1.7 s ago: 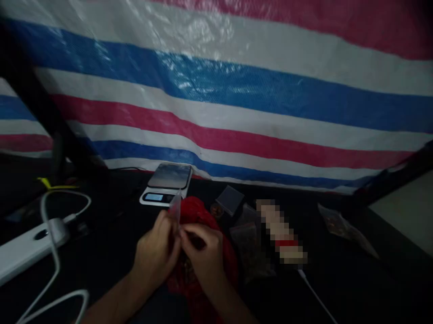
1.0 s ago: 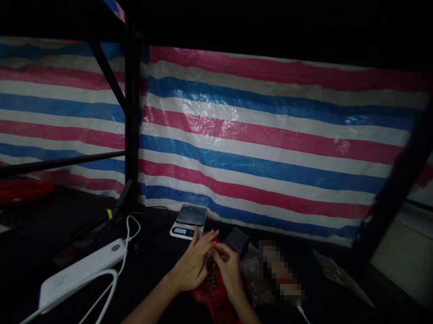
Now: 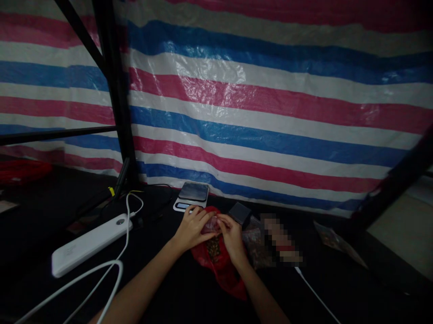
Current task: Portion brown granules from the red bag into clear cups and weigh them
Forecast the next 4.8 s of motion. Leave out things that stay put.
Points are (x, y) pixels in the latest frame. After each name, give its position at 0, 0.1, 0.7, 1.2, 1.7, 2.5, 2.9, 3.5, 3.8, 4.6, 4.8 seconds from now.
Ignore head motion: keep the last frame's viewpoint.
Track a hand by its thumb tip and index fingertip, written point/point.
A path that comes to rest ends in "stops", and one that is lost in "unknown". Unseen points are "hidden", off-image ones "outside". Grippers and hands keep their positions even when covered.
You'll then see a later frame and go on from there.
small clear zip bag: (210, 225) (210, 222) (205, 217) (206, 218) (206, 217) (197, 201) (199, 187) (193, 194) stops
small clear plastic cup: hidden hidden (231, 221) (224, 214) (216, 213) (216, 225) (218, 226) (224, 232) (218, 235) (216, 237) (215, 237)
red plastic bag of granules: (216, 254) (216, 254) (216, 254) (216, 254) (216, 254) (216, 254) (216, 254) (219, 247) (218, 247) (210, 238) (209, 239)
left hand: (216, 234)/(215, 214) (215, 230)/(213, 212) (211, 221)/(209, 207) (213, 224)/(211, 209) (214, 227)/(211, 210) (205, 206)/(203, 194) (205, 189)/(202, 182) (211, 239)/(199, 213) (210, 241)/(200, 240) (187, 214)/(193, 217) (187, 213)/(193, 215)
right hand: (218, 220)/(214, 217) (224, 216)/(219, 212) (228, 224)/(227, 217) (223, 219)/(225, 210) (217, 219)/(213, 210) (220, 231)/(216, 217) (222, 234)/(218, 220) (234, 231)/(224, 224) (227, 228)/(220, 227) (214, 247)/(209, 240) (210, 242)/(206, 237)

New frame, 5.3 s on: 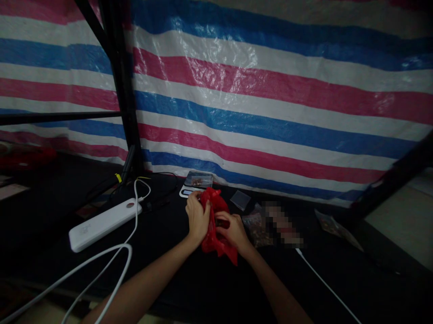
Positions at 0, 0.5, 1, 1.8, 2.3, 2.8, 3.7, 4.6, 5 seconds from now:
small clear zip bag: (199, 181) (199, 181) (203, 179) (213, 192) (216, 191) (213, 189) (204, 179) (197, 181) (197, 181)
small clear plastic cup: (220, 222) (222, 215) (227, 209) (236, 193) (232, 192) (223, 189) (222, 238) (218, 254) (219, 220)
left hand: (207, 202)/(203, 195) (211, 201)/(214, 194) (205, 186)/(204, 172) (219, 199)/(223, 190) (220, 200)/(222, 189) (218, 198)/(219, 187) (211, 183)/(207, 166) (204, 200)/(205, 202) (202, 207)/(204, 207)
right hand: (216, 227)/(213, 217) (220, 222)/(222, 211) (224, 213)/(227, 205) (233, 197)/(236, 187) (232, 198)/(230, 187) (226, 191)/(221, 183) (226, 242)/(222, 229) (219, 263)/(217, 245) (228, 220)/(220, 216)

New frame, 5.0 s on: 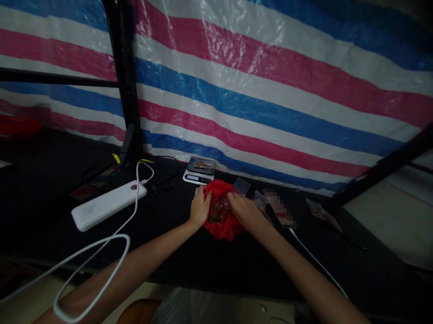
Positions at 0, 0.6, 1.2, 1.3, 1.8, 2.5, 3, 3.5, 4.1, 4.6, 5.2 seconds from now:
small clear zip bag: (202, 166) (202, 166) (202, 166) (202, 166) (207, 165) (223, 188) (222, 187) (222, 189) (220, 184) (207, 161) (206, 163)
small clear plastic cup: (226, 203) (229, 211) (232, 205) (240, 195) (244, 182) (242, 183) (237, 185) (233, 188) (238, 183) (228, 188) (229, 188)
red plastic bag of granules: (222, 211) (227, 215) (225, 212) (225, 212) (225, 219) stops
left hand: (209, 191)/(210, 191) (213, 185)/(218, 183) (212, 187)/(210, 182) (207, 187)/(206, 180) (211, 171)/(209, 161) (230, 198)/(230, 184) (229, 197)/(228, 184) (230, 198)/(228, 184) (228, 190)/(228, 180) (211, 165)/(208, 156) (208, 166)/(205, 155)
right hand: (234, 204)/(227, 200) (235, 213)/(227, 207) (232, 211)/(239, 205) (237, 200)/(243, 197) (243, 186)/(248, 187) (245, 186)/(245, 179) (239, 189)/(236, 179) (237, 191)/(232, 183) (237, 187)/(243, 184) (228, 191)/(228, 182) (227, 191)/(231, 181)

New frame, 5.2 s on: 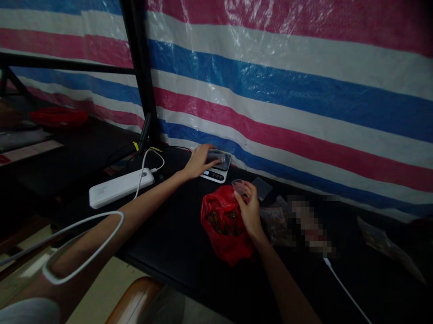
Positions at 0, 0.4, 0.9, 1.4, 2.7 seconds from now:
small clear zip bag: (216, 157) (220, 157) (209, 132) (211, 131) (219, 144)
small clear plastic cup: (240, 188) (250, 190) (224, 184) (220, 181) (242, 192)
left hand: (218, 160)/(216, 147) (224, 160)/(224, 152) (216, 127)/(220, 120) (219, 127)/(223, 120) (223, 146)/(224, 140)
right hand: (237, 192)/(243, 181) (242, 190)/(247, 182) (219, 186)/(221, 172) (213, 183)/(218, 172) (234, 193)/(241, 185)

